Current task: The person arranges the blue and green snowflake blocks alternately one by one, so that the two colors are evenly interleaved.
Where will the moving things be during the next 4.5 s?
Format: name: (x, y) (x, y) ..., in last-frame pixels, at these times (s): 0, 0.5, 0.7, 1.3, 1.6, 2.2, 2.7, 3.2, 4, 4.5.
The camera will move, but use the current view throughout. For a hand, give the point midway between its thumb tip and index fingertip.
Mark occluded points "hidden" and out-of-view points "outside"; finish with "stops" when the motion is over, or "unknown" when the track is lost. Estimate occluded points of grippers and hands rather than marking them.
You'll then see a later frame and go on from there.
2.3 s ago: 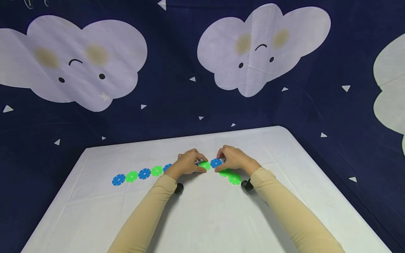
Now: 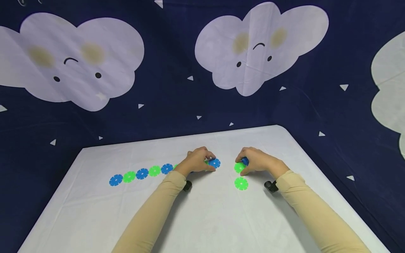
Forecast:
green snowflake block: (240, 168) (240, 167) (238, 167) (235, 167) (234, 164) (229, 161) (227, 161) stops
left hand: (216, 165) (216, 164) (216, 164) (216, 164) (216, 164) (217, 164) (216, 164) (216, 164) (217, 164) (223, 160)
right hand: (239, 170) (242, 169) (240, 169) (235, 170) (234, 166) (228, 162) (227, 162) (226, 162) (232, 161) (245, 163)

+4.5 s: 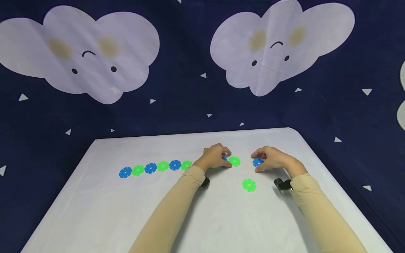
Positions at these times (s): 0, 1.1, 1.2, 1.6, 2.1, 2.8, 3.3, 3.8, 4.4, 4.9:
blue snowflake block: (258, 163) (259, 163) (259, 163) (260, 162) (257, 161) (247, 160) stops
right hand: (254, 164) (260, 165) (261, 166) (261, 165) (257, 163) (247, 162) (247, 162) (249, 160) (253, 181) (253, 188)

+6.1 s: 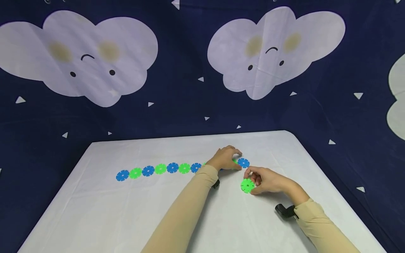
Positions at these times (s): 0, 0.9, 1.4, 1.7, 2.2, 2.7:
green snowflake block: (248, 186) (248, 185) (255, 175) (261, 167) (260, 163) (256, 162)
right hand: (249, 188) (248, 188) (254, 177) (261, 169) (260, 165) (255, 163)

